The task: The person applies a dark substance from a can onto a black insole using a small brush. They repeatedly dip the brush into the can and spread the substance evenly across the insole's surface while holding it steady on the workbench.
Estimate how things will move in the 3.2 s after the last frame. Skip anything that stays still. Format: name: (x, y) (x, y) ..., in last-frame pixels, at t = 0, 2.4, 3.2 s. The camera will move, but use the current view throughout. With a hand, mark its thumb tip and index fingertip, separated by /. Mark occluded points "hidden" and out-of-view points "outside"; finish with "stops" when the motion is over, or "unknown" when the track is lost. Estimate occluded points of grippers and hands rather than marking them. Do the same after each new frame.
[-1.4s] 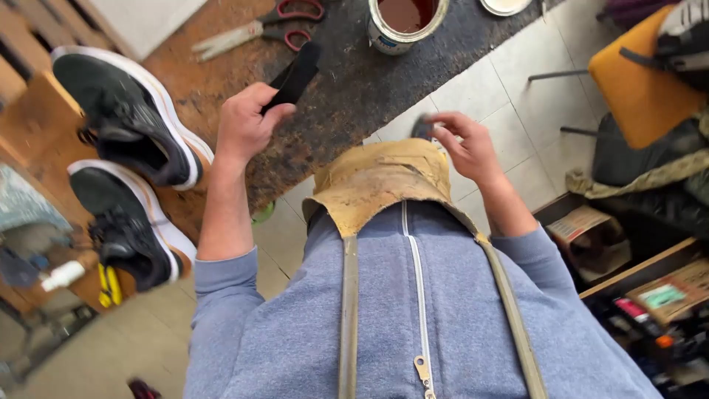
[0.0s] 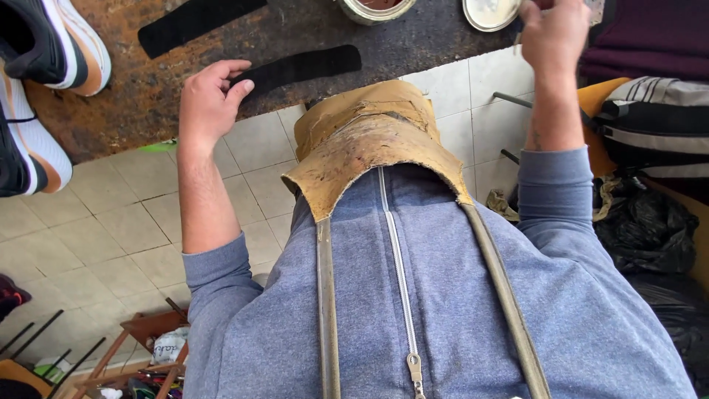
small green-handled brush: (517, 35) (441, 58) hidden
black sneaker with white and tan sole: (24, 139) hidden (20, 240)
right hand: (524, 2)/(539, 7) (526, 56)/(491, 49) (222, 114)/(195, 40)

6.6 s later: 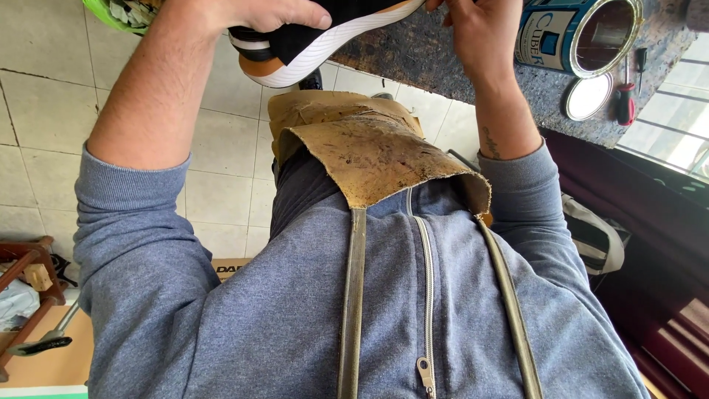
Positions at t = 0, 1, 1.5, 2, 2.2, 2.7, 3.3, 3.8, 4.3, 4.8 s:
black insole strip: hidden hidden hidden (366, 9) (408, 39) (476, 63) (494, 144) (509, 134) (520, 118) (418, 43)
small green-handled brush: hidden hidden hidden hidden hidden (548, 103) (563, 141) (583, 192) (618, 162) (530, 165)
black sneaker with white and tan sole: (321, 31) hidden hidden (304, 37) (311, 11) outside outside outside outside outside
right hand: outside outside outside (458, 7)/(458, 4) (477, 52)/(489, 58) (536, 87)/(536, 81) (557, 142)/(553, 138) (574, 146)/(557, 131) (612, 138)/(600, 134) (530, 149)/(521, 157)

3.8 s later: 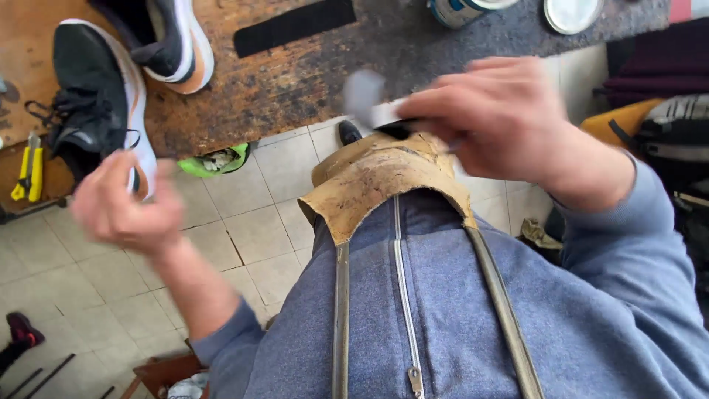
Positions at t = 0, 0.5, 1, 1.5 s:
black insole strip: (390, 124) (441, 96) (363, 82) (361, 88)
small green-handled brush: (456, 141) (567, 73) (523, 116) (545, 121)
black sneaker with white and tan sole: (102, 111) (175, 132) stops
left hand: (173, 162)/(142, 146) (378, 132)/(376, 137) (334, 101)/(335, 106) (305, 151)/(294, 139)
right hand: (408, 112)/(396, 107) (532, 59)/(528, 60) (510, 103)/(508, 114) (585, 94)/(540, 117)

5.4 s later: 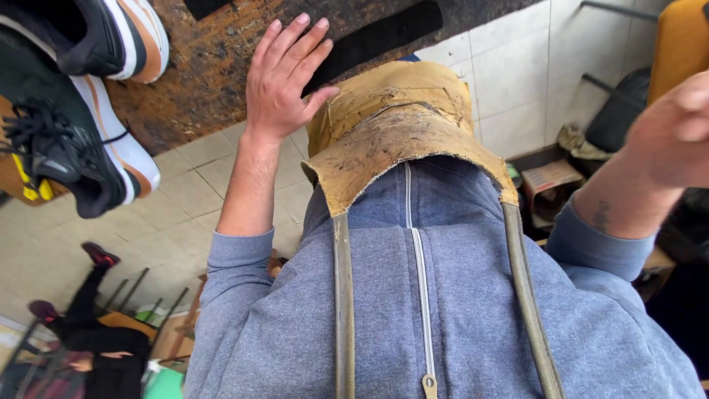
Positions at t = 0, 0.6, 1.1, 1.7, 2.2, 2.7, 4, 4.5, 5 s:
small green-handled brush: hidden (470, 95) (459, 86) (467, 85) (454, 86) (491, 91) (477, 89) (480, 89) (484, 88)
left hand: (344, 85)/(331, 40) (371, 73)/(396, 56) (375, 74)/(401, 53) stops
right hand: outside/(695, 138) (470, 96)/(467, 84) (448, 76)/(444, 71) (453, 68)/(448, 65) (444, 72)/(435, 70) (470, 67)/(450, 92) (464, 63)/(447, 89) unknown

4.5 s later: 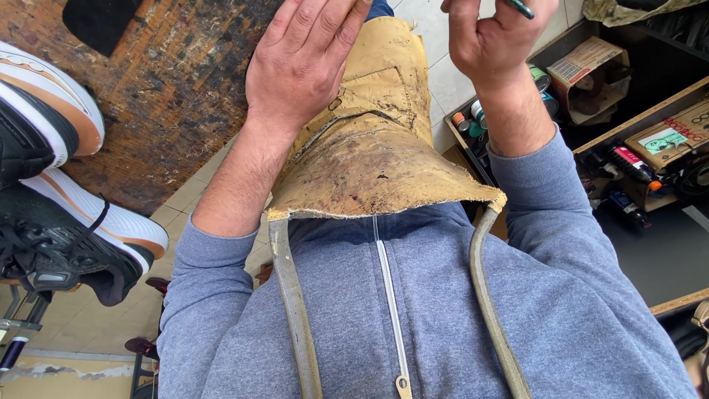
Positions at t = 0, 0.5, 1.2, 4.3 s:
small green-handled brush: (497, 6) (502, 4) (458, 7) hidden
left hand: (346, 35)/outside (347, 32)/outside (342, 35)/outside (331, 25)/outside

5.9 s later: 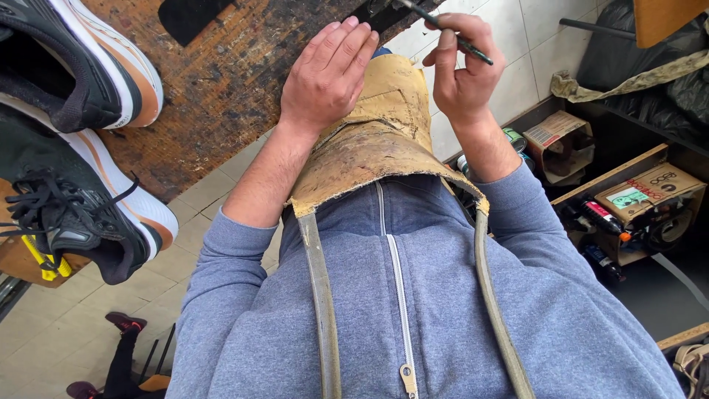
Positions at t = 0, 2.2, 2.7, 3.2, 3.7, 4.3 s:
small green-handled brush: (443, 28) hidden hidden hidden (467, 42) (453, 39)

